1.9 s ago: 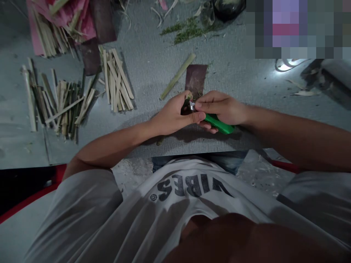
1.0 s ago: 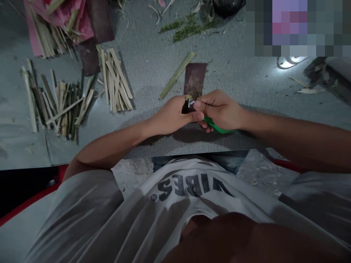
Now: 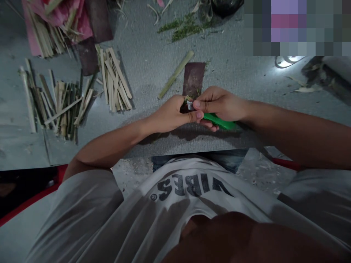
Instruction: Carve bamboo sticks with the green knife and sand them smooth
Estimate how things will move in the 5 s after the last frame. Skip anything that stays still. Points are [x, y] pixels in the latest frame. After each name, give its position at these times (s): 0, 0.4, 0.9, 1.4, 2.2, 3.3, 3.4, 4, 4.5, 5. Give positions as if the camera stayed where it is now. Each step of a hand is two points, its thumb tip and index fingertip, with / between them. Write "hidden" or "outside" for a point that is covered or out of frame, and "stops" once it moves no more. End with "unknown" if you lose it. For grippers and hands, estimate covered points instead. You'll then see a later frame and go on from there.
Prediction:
green utility knife: [211, 118] [207, 117] [211, 119] [207, 118] [210, 115] [204, 117] [204, 118] [206, 118] [209, 109] [209, 121]
thin bamboo stick with a knobbed end: [184, 104] [184, 105] [185, 105] [182, 105] [183, 105] [182, 103] [182, 104] [183, 106] [180, 110] [183, 109]
left hand: [212, 121]/[193, 121] [211, 112]/[193, 120] [209, 115]/[191, 115] [206, 108]/[187, 115] [205, 109]/[186, 109] [204, 100]/[188, 113] [203, 102]/[187, 112] [204, 107]/[187, 114] [188, 114]/[179, 101] [190, 118]/[182, 103]
right hand: [187, 103]/[199, 121] [183, 98]/[197, 116] [184, 103]/[200, 120] [184, 97]/[198, 115] [188, 95]/[197, 115] [184, 91]/[194, 116] [184, 95]/[195, 116] [179, 100]/[193, 117] [192, 84]/[197, 108] [184, 108]/[195, 122]

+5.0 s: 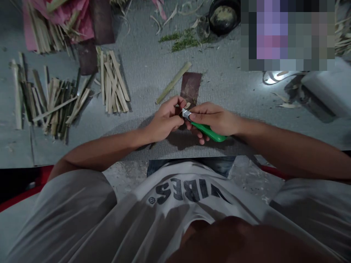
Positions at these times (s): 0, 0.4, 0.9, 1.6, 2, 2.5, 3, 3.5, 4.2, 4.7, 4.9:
green utility knife: [203, 129] [202, 130] [202, 130] [198, 130] [202, 131] [200, 130] [200, 130] [202, 130] [198, 130] [194, 129] [201, 119]
left hand: [186, 124]/[179, 110] [202, 124]/[179, 111] [203, 120]/[177, 111] [204, 117]/[178, 111] [202, 124]/[177, 113] [203, 120]/[177, 112] [202, 119]/[177, 112] [202, 120]/[176, 112] [203, 118]/[177, 113] [203, 115]/[178, 112] [202, 113]/[175, 110]
right hand: [181, 115]/[190, 128] [178, 117]/[189, 127] [177, 119]/[190, 129] [176, 115]/[188, 128] [178, 120]/[191, 129] [177, 117]/[190, 128] [177, 115]/[190, 127] [179, 119]/[191, 129] [177, 114]/[190, 128] [181, 112]/[193, 129] [190, 101]/[195, 120]

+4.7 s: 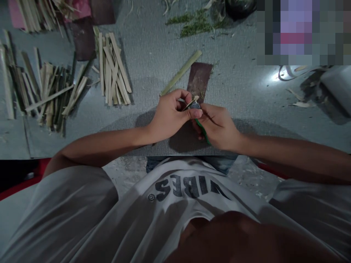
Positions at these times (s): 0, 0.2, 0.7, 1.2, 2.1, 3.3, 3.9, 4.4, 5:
green utility knife: [201, 126] [210, 115] [208, 124] [207, 121] [218, 128] [218, 108] [217, 132] [212, 132] [212, 133]
thin bamboo stick with a knobbed end: [183, 110] [181, 108] [182, 110] [181, 110] [187, 117] stops
left hand: [211, 111]/[184, 106] [211, 108]/[180, 105] [211, 112]/[183, 106] [208, 110]/[187, 102] [221, 127]/[192, 128] [198, 120]/[188, 128] [219, 136]/[199, 136] [219, 129]/[194, 132] [218, 130]/[191, 130]
right hand: [188, 107]/[199, 126] [201, 94]/[203, 116] [185, 107]/[197, 122] [185, 106]/[201, 122] [190, 115]/[205, 127] [189, 103]/[201, 110] [193, 124]/[201, 134] [192, 122]/[200, 135] [186, 121]/[202, 132]

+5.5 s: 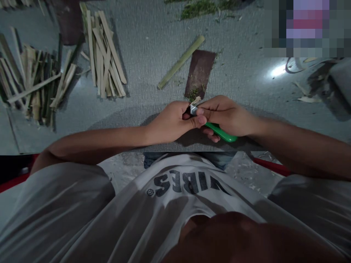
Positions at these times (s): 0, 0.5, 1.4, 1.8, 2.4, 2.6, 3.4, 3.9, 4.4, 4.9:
green utility knife: [213, 127] [209, 125] [225, 98] [225, 97] [224, 109] [220, 122] [208, 121] [211, 117] [206, 120] [205, 118]
thin bamboo stick with a knobbed end: [186, 112] [186, 112] [184, 122] [184, 121] [179, 115] [179, 114] [177, 105] [185, 102] stops
left hand: [220, 121]/[192, 124] [222, 120]/[191, 124] [201, 91]/[204, 117] [201, 110]/[196, 102] [198, 109]/[189, 106] [194, 107]/[187, 103] [205, 119]/[185, 101] [219, 116]/[188, 107] [218, 111]/[187, 108] [212, 115]/[186, 108]
right hand: [184, 115]/[201, 127] [184, 110]/[199, 125] [197, 95]/[204, 95] [195, 89]/[206, 99] [206, 83]/[207, 108] [198, 106]/[200, 122] [187, 109]/[194, 125] [187, 104]/[196, 124] [188, 104]/[193, 123] [188, 109]/[200, 123]

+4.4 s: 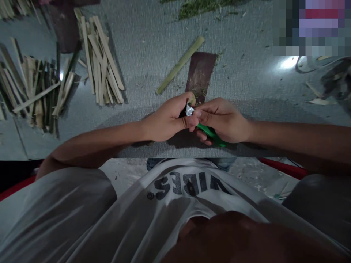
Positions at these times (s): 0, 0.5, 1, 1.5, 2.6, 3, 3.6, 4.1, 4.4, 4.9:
green utility knife: [205, 129] [204, 127] [203, 123] [210, 124] [204, 124] [212, 123] [208, 122] [205, 123] [209, 122] [205, 121]
left hand: [217, 123]/[185, 115] [211, 124]/[186, 114] [209, 116]/[187, 112] [205, 116]/[187, 107] [208, 114]/[185, 104] [208, 121]/[188, 113] [209, 119]/[188, 113] [208, 116]/[187, 115] [208, 121]/[187, 111] [207, 112]/[186, 110]
right hand: [186, 114]/[192, 131] [186, 119]/[200, 130] [184, 109]/[194, 126] [183, 108]/[197, 124] [183, 108]/[202, 123] [182, 113]/[200, 125] [184, 111]/[201, 123] [183, 107]/[199, 122] [185, 113]/[201, 124] [184, 103]/[197, 120]

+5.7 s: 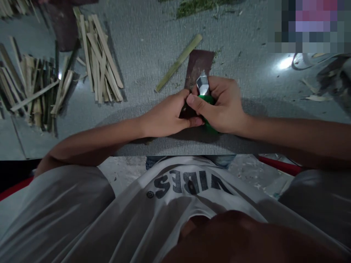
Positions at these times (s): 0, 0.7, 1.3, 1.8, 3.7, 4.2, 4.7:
green utility knife: [207, 101] [209, 117] [204, 114] [204, 115] [202, 112] [211, 113] [213, 112]
thin bamboo stick with a knobbed end: [184, 105] [182, 99] [183, 97] [182, 98] hidden [183, 96] hidden
left hand: [202, 123]/[193, 108] [210, 116]/[191, 111] [209, 105]/[185, 115] [204, 106]/[185, 107] unknown
right hand: [174, 101]/[195, 102] [184, 108]/[204, 120] [184, 95]/[197, 114] [179, 99]/[196, 115] [177, 91]/[195, 109] [178, 98]/[196, 115] [178, 100]/[198, 116]

